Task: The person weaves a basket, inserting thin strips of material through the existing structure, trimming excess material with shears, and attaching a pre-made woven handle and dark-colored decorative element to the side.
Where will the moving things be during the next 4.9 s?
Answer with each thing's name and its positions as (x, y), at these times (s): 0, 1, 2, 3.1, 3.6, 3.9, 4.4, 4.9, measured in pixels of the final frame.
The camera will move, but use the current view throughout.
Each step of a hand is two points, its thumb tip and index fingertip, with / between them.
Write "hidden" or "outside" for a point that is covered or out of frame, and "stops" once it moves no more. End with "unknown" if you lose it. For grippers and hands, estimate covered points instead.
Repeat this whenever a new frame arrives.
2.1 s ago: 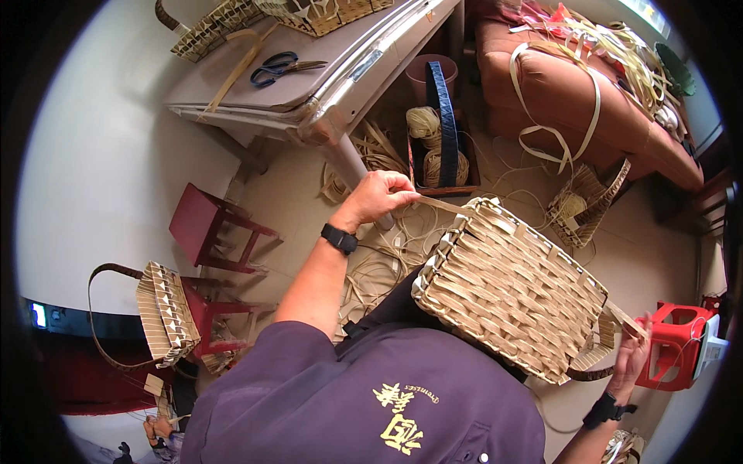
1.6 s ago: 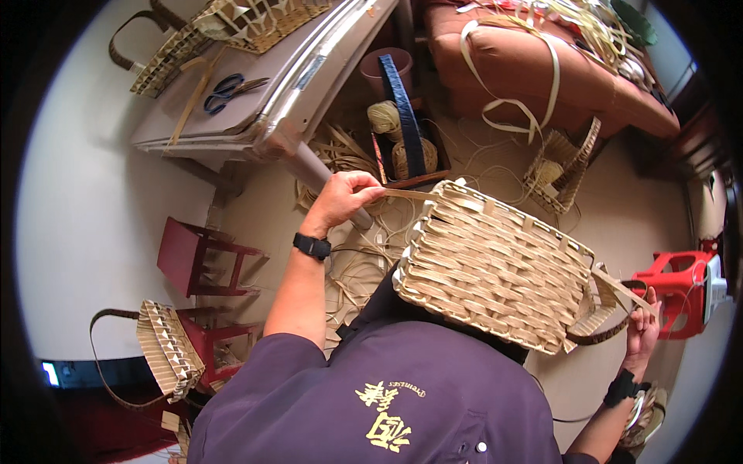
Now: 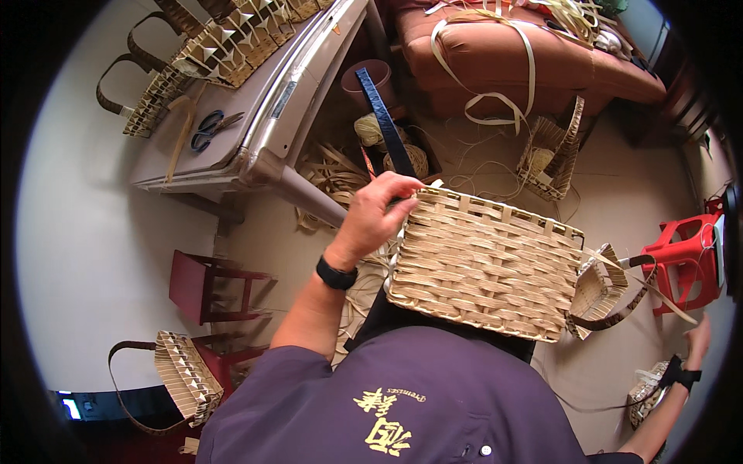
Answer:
rectangular tan woven basket: (485, 264) (489, 274) (489, 266) (479, 267) (467, 264) (464, 265) stops
long thin tan weaving strip: (639, 281) hidden hidden (581, 261) (572, 252) (588, 248) (559, 214) (549, 209)
left hand: (426, 215)/(430, 199) (481, 283)/(480, 238) (475, 276)/(481, 237) (417, 210)/(416, 202) (436, 242)/(450, 206) (575, 251)/(589, 235) (547, 238)/(538, 234) (529, 216)/(542, 216)

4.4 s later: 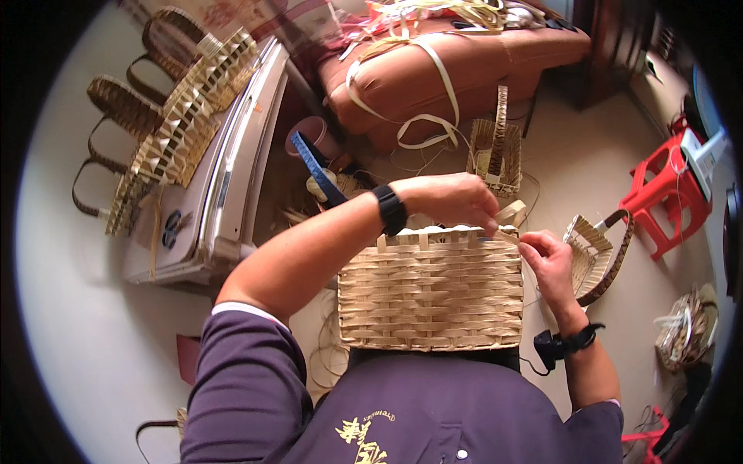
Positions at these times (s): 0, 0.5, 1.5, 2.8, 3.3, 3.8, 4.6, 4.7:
rectangular tan woven basket: (431, 290) (428, 291) (421, 287) (430, 279) (428, 281) (433, 294) (451, 277) (453, 277)
long thin tan weaving strip: (511, 213) (500, 212) (486, 231) (529, 234) (609, 280) (452, 62) (492, 152) (491, 154)
left hand: (503, 242)/(495, 241) (478, 227)/(490, 223) (470, 246)/(486, 248) (457, 250)/(461, 243) (472, 209)/(475, 203) (600, 122)/(587, 112) (292, 132)/(342, 135) (290, 134)/(346, 143)
right hand: (529, 251)/(531, 245) (509, 241)/(515, 243) (499, 248)/(497, 243) (570, 244)/(573, 246) unknown

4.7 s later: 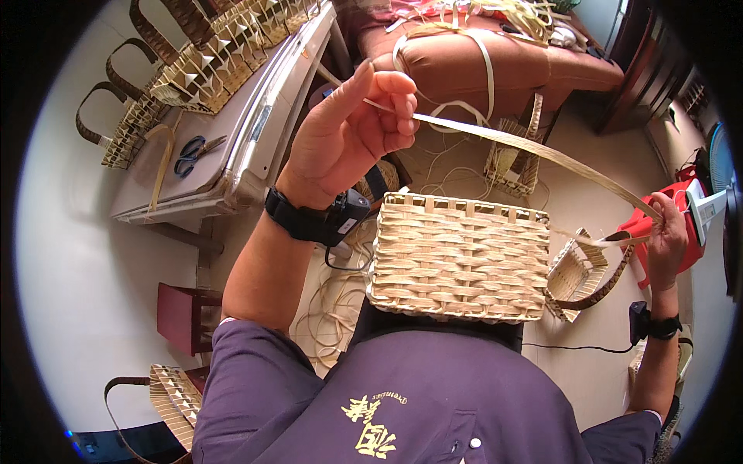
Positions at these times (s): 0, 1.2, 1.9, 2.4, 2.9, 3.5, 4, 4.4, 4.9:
rectangular tan woven basket: (460, 258) (459, 263) (438, 256) (441, 258) (451, 263) (450, 267) (454, 270) (458, 269) (461, 267)
long thin tan weaving strip: (534, 146) (537, 219) (579, 145) (564, 203) (531, 221) (546, 225) (540, 220) (516, 213) (522, 210)
left hand: (358, 74)/(415, 97) (533, 215)/(541, 212) (353, 91)/(363, 81) (486, 178)/(487, 176) (537, 210)/(535, 208) (524, 219)/(539, 214) (557, 208)/(534, 225) (547, 209)/(542, 211) (529, 216)/(529, 216)
right hand: (666, 211)/(665, 193) (561, 246)/(553, 226) (708, 234)/(703, 230) (648, 273)/(657, 246) (560, 234)/(556, 239) (575, 230)/(577, 230) (553, 230)/(558, 224) (529, 224)/(530, 214) (535, 208)/(532, 211)

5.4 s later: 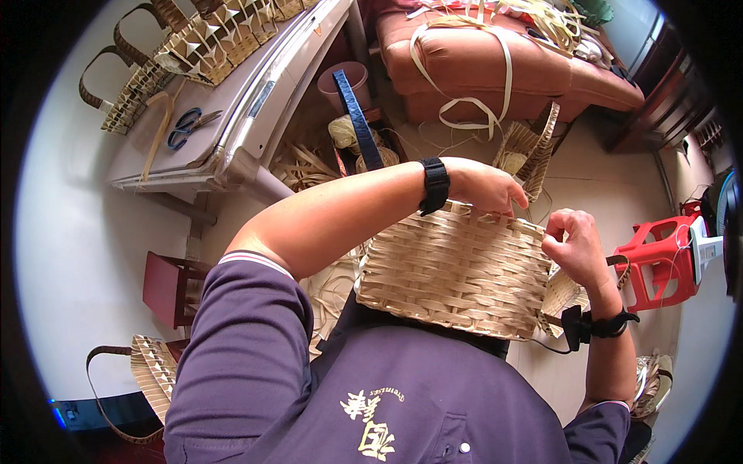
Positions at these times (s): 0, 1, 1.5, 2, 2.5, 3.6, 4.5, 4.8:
rectangular tan woven basket: (455, 270) (454, 270) (459, 269) stops
long thin tan weaving strip: (532, 230) (486, 206) (495, 211) (493, 215) (461, 199) (472, 200) (455, 196) (428, 191)
left hand: (514, 225)/(528, 220) (536, 185)/(518, 208) (504, 215)/(496, 221) (505, 204)/(502, 215) (518, 166)/(501, 204) (473, 155)/(482, 172) (472, 151)/(473, 183) (461, 148)/(472, 181)
right hand: (557, 243)/(566, 243) (504, 215)/(507, 215) (512, 214)/(514, 218) (513, 229)/(523, 230) (492, 212)/(480, 202) (490, 197)/(495, 206) (483, 211)/(481, 197) (451, 204)/(449, 198)

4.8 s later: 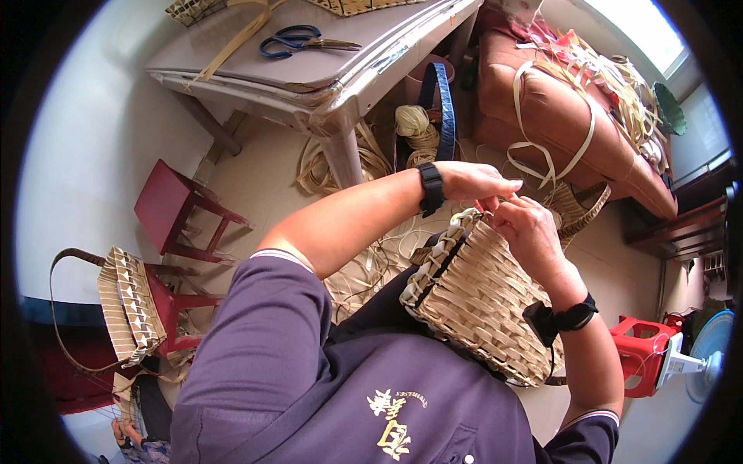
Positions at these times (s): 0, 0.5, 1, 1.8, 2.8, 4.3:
rectangular tan woven basket: (491, 298) (490, 293) (476, 299) (480, 295) (482, 301) (483, 304)
long thin tan weaving strip: (488, 215) (438, 201) (380, 184) (428, 200) (420, 195) (441, 197)
left hand: (533, 191)/(522, 222) (420, 194)/(429, 192) (295, 183)/(312, 186) (418, 196)/(415, 207) (457, 227)/(467, 230) (480, 233)/(472, 241)
right hand: (507, 237)/(508, 231) (566, 220)/(571, 203) (594, 352)/(594, 344) (563, 326)/(580, 318) (563, 339)/(575, 320) (498, 227)/(479, 216)

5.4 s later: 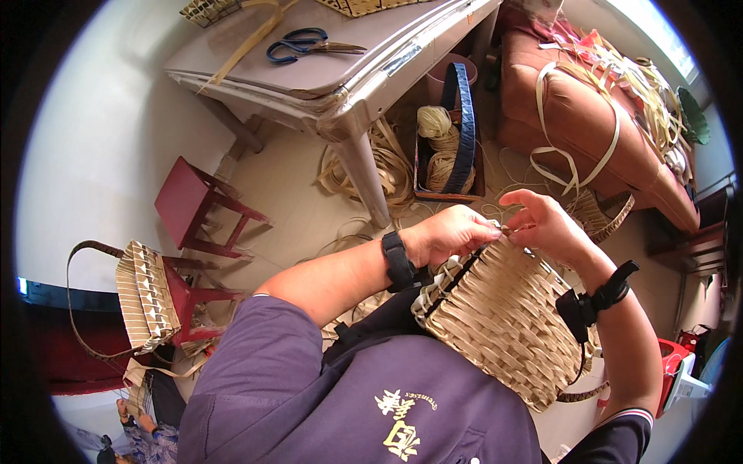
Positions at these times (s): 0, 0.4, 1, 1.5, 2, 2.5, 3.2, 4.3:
long thin tan weaving strip: (499, 227) (503, 229) (518, 237) (520, 237) (513, 231) (508, 223) (557, 269) (473, 189)
left hand: (507, 245)/(508, 252) (507, 241)/(513, 245) (518, 249)/(519, 241) (515, 245)/(513, 234) (514, 245)/(512, 240) (512, 241)/(512, 238) (513, 246)/(509, 230) (501, 234)/(492, 241)
right hand: (524, 244)/(513, 207) (527, 249)/(510, 204) (529, 233)/(525, 201) (531, 232)/(525, 199) (526, 240)/(522, 225) (519, 242)/(518, 232) (609, 319)/(615, 338) (515, 243)/(500, 235)

